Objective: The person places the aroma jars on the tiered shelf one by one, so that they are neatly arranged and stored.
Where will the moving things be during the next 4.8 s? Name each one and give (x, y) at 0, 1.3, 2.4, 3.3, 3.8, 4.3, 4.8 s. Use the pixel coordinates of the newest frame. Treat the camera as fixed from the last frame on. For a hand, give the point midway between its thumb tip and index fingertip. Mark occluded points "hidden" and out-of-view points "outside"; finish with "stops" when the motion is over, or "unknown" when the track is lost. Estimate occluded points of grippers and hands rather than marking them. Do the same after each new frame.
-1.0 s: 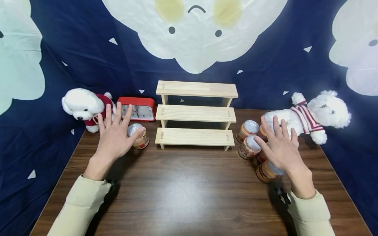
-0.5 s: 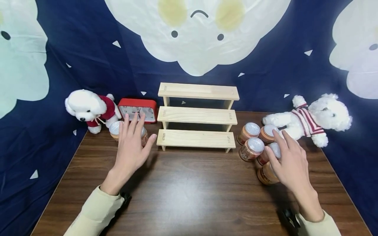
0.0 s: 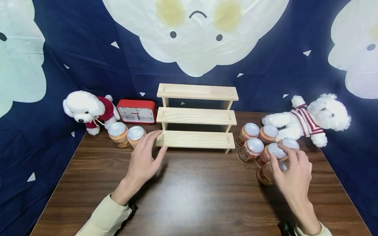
orange aroma jar with silver lid: (269, 174) (272, 173) (271, 169) (250, 149) (231, 141) (217, 125) (202, 116)
left hand: (158, 139) (160, 145) stops
right hand: (272, 151) (270, 170) (270, 164) (249, 143) (226, 135) (211, 117) (195, 109)

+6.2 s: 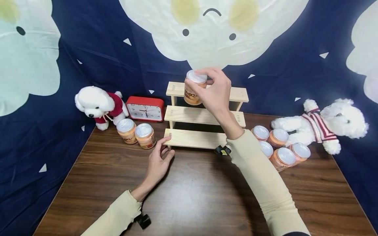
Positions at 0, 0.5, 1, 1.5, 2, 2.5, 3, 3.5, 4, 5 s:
orange aroma jar with silver lid: (195, 88) (190, 83) (188, 82) (187, 80) (185, 79) stops
right hand: (186, 76) (180, 73) (178, 72) (179, 76) (180, 75) (180, 74) (186, 76) (197, 88) (207, 102) (235, 135)

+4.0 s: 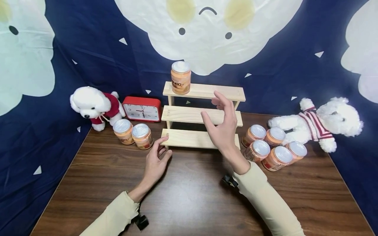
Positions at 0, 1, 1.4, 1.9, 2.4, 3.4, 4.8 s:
right hand: (204, 102) (232, 134) (253, 138) (270, 141) (288, 145) (298, 150) (297, 152)

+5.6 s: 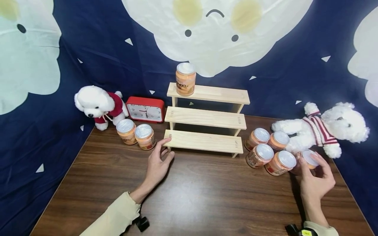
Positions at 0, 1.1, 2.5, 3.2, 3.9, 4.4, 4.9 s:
orange aroma jar with silver lid: (305, 162) (319, 160) (274, 146) (248, 129) (230, 113) (224, 100) (218, 91)
right hand: (303, 158) (321, 155) (273, 141) (245, 124) (225, 104) (218, 90) (211, 81)

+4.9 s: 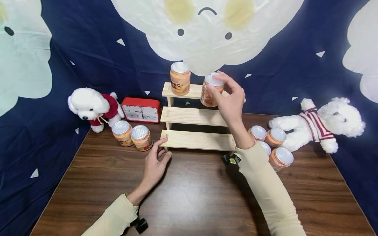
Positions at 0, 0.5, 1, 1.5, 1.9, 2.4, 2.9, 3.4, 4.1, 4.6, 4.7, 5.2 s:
orange aroma jar with silver lid: (213, 90) (212, 88) (212, 88) (209, 84) (207, 82) stops
right hand: (206, 80) (208, 79) (208, 82) (205, 79) (202, 77) (204, 76) (211, 76) (224, 85) (251, 121) (275, 143) (279, 146) (282, 153)

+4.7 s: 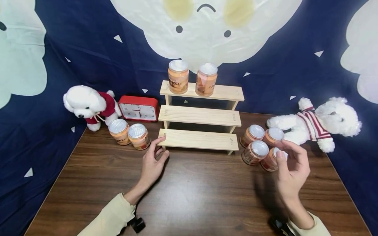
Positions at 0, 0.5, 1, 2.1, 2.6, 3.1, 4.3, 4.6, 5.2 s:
orange aroma jar with silver lid: (273, 160) (273, 160) (273, 160) (276, 159) (277, 160) (289, 159) (279, 148) (270, 140) (252, 124)
right hand: (277, 146) (280, 152) (280, 153) (273, 154) (276, 155) (290, 154) (279, 141) (269, 132) (249, 115)

